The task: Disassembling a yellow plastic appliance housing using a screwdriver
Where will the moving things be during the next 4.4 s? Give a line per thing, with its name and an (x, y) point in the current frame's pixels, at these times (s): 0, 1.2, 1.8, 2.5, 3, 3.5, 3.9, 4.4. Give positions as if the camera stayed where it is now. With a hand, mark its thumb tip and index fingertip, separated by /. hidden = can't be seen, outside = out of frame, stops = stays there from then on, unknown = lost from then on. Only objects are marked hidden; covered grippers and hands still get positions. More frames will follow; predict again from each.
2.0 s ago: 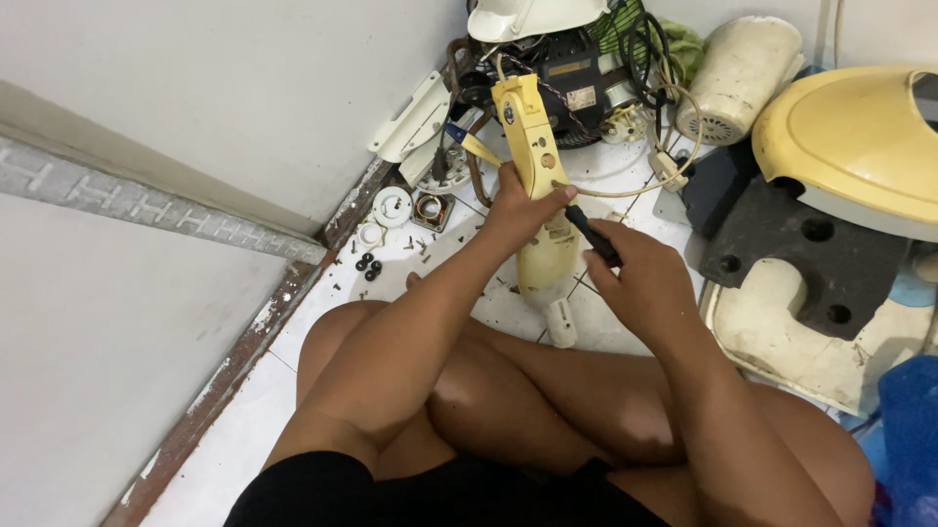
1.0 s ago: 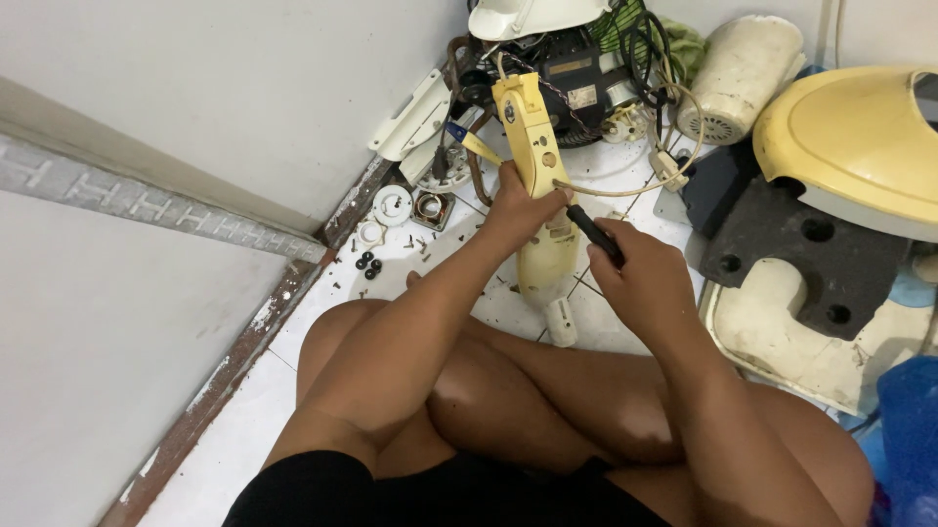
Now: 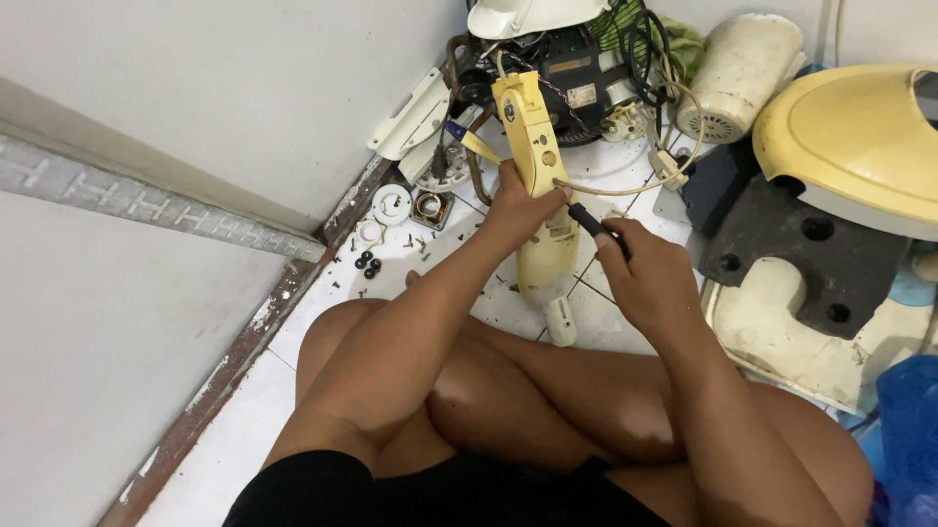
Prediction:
left hand: (571, 192)/(525, 165) (579, 189)/(527, 167) (553, 158)/(527, 165) (541, 139)/(542, 152) (551, 154)/(529, 158) (575, 182)/(531, 164) (578, 189)/(530, 164) (579, 192)/(529, 163)
right hand: (607, 234)/(609, 223) (581, 255)/(593, 220) (570, 259)/(581, 226) (613, 245)/(621, 226) (629, 241)/(630, 225) (592, 240)/(598, 220) (586, 239)/(595, 220) (590, 237)/(601, 226)

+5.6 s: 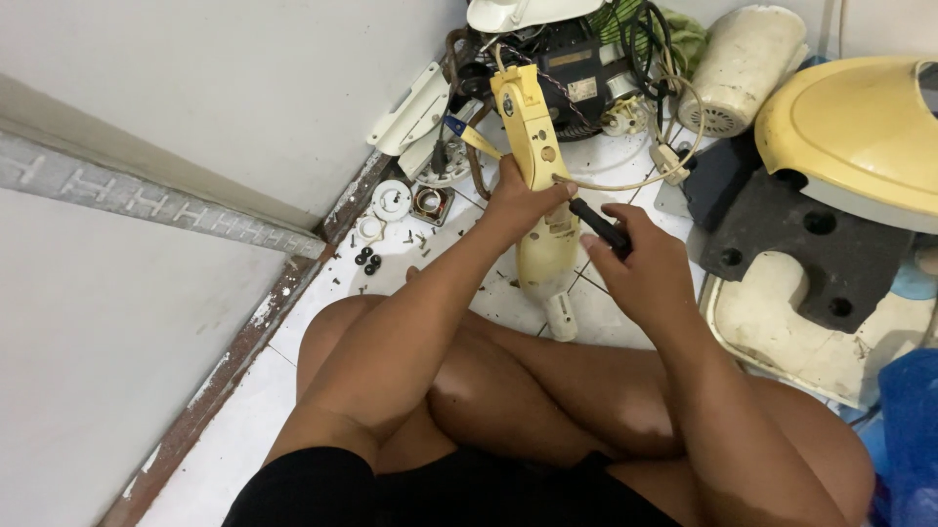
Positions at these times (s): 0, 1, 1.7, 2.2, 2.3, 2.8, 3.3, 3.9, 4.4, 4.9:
right hand: (593, 238)/(608, 210) (598, 239)/(609, 223) (599, 242)/(611, 224) (591, 242)/(607, 214) (596, 232)/(607, 215) (595, 240)/(615, 232) (596, 234)/(609, 240) stops

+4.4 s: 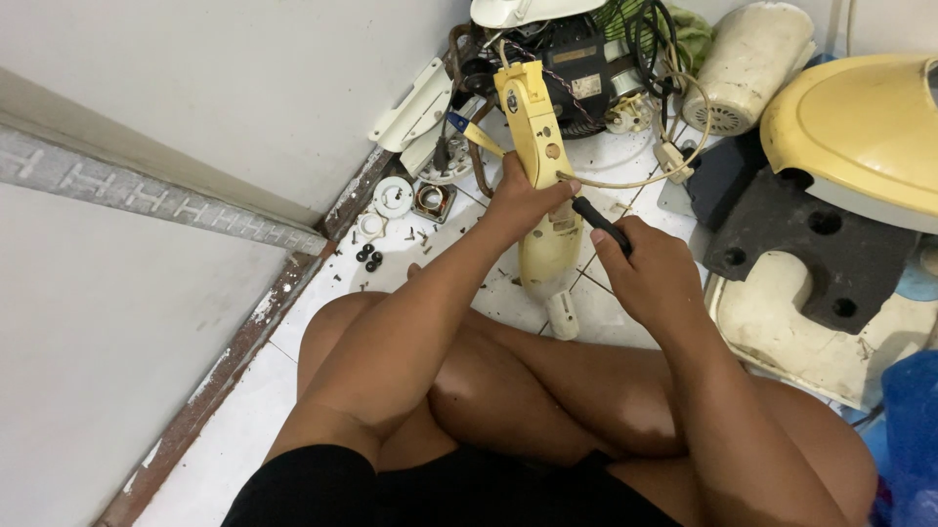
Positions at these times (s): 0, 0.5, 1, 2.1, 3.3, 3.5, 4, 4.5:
right hand: (603, 230)/(611, 240) (597, 231)/(614, 236) (604, 229)/(614, 237) (603, 225)/(613, 235) (599, 237)/(614, 222) stops

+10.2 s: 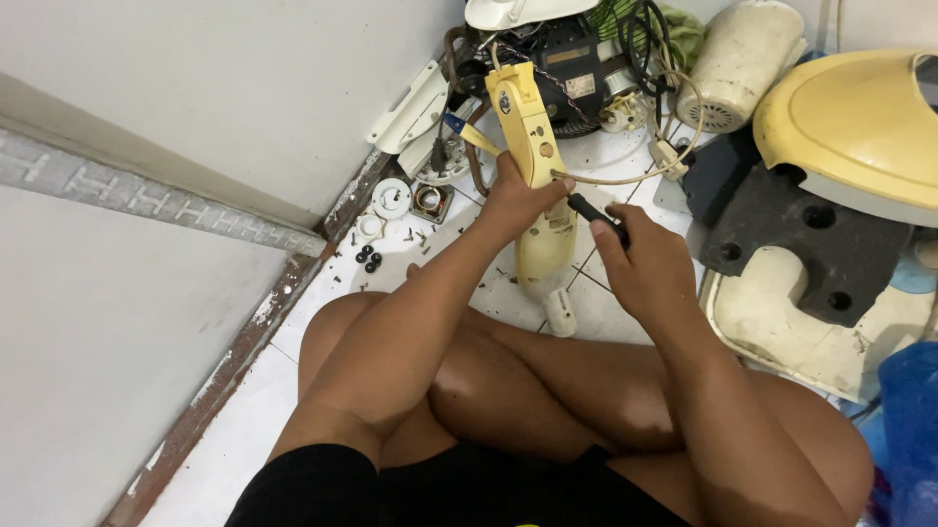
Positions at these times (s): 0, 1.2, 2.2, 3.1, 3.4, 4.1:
black-handled screwdriver: (589, 212) (589, 214) (605, 233) (571, 248) (567, 243) (575, 243)
left hand: (573, 181)/(520, 155) (575, 182)/(523, 156) (544, 146)/(525, 153) (555, 157)/(526, 154) (563, 178)/(523, 160) (575, 198)/(530, 171)
right hand: (600, 220)/(610, 210) (595, 235)/(598, 211) (627, 248)/(615, 228) (582, 257)/(586, 250) (577, 258)/(581, 238) (566, 256)/(584, 242)

